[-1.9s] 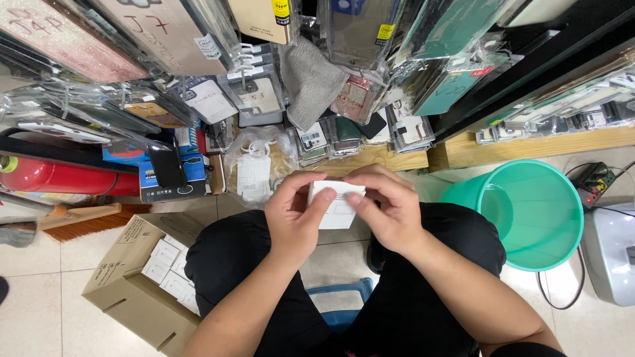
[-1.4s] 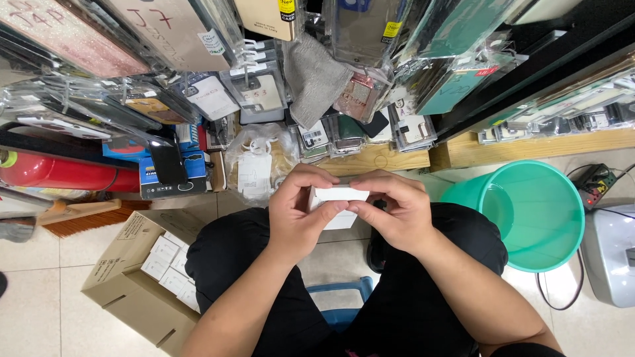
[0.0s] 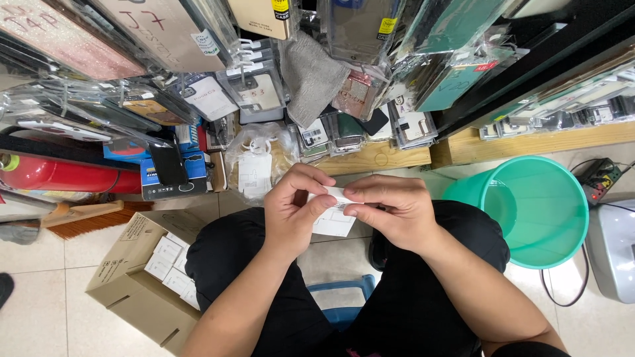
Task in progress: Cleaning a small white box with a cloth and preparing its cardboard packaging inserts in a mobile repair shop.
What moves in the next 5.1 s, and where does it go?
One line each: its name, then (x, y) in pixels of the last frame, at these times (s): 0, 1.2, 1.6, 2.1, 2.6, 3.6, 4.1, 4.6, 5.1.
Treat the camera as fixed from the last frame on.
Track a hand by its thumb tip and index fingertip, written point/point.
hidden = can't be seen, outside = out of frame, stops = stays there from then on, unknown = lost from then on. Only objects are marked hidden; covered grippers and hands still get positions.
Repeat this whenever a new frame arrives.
small white box: (334, 210) (346, 181) (357, 210) (361, 207) (352, 189) (335, 191) (338, 185) (278, 148) (238, 148)
gray cleaning cloth: (314, 79) (314, 79) (314, 79) (314, 79) (314, 79) (314, 79) (314, 79) (314, 79) (307, 101)
left hand: (336, 197)/(324, 194) (366, 211)/(333, 158) (368, 258)/(355, 186) (357, 222)/(354, 175) (353, 211)/(346, 165) (340, 233)/(311, 144) (345, 231)/(316, 140) (287, 158)/(263, 133) (190, 152)/(229, 121)
right hand: (345, 206)/(343, 196) (346, 219)/(360, 184) (372, 246)/(359, 215) (371, 207)/(354, 158) (362, 176)/(347, 143) (334, 231)/(358, 149) (340, 222)/(363, 136) (353, 120)/(359, 104) (313, 101)/(322, 83)

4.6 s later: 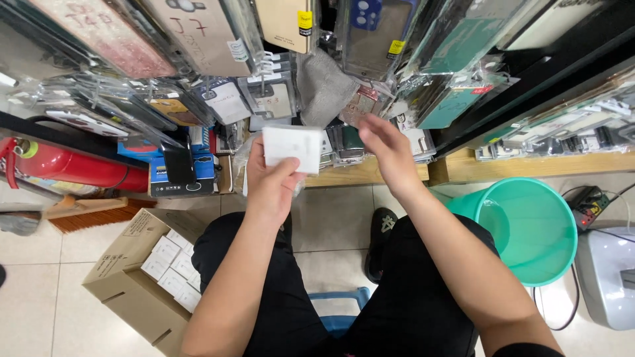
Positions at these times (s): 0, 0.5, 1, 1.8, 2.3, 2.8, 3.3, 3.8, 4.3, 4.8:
small white box: (292, 150) (258, 145) (271, 150) (289, 156) (293, 151) (332, 195) (330, 172) (286, 166) (325, 162) (315, 161)
gray cleaning cloth: (322, 87) (321, 109) (299, 186) (356, 164) (297, 184) (344, 160) (373, 168) (331, 176) (369, 163) (364, 168)
left hand: (300, 159)/(278, 135) (214, 145)/(251, 120) (296, 184)/(315, 135) (268, 156)/(279, 128) (267, 156)/(280, 119) (335, 204)/(322, 158) (311, 184)/(309, 147) (260, 164)/(275, 144) (328, 177)/(316, 158) (324, 178)/(312, 157)
right hand: (361, 130)/(366, 117) (325, 111)/(334, 96) (291, 229)/(310, 167) (382, 157)/(372, 155) (293, 252)/(279, 199) (369, 215)/(333, 168) (392, 155)/(371, 159) (330, 201)/(316, 167) (385, 121)/(357, 129) (369, 152)/(347, 145)

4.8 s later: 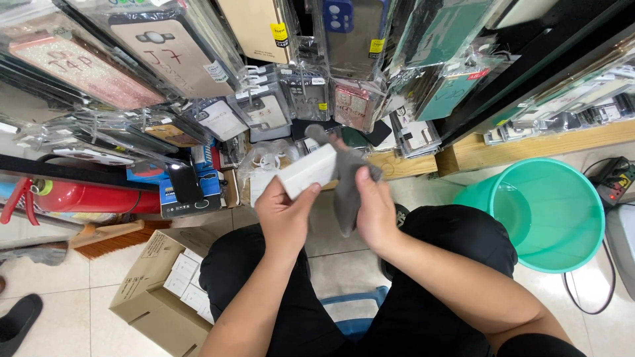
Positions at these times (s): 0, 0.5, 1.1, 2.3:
small white box: (308, 171) (291, 169) (298, 184) (311, 213)
gray cleaning cloth: (348, 178) (329, 204) (337, 200) (317, 182)
left hand: (318, 187)/(304, 167) (313, 178)/(293, 171) (313, 183)/(293, 173) (297, 186)/(322, 162)
right hand: (356, 159)/(336, 152) (328, 176)/(323, 195) (347, 153)/(326, 174) (308, 226)/(306, 169)

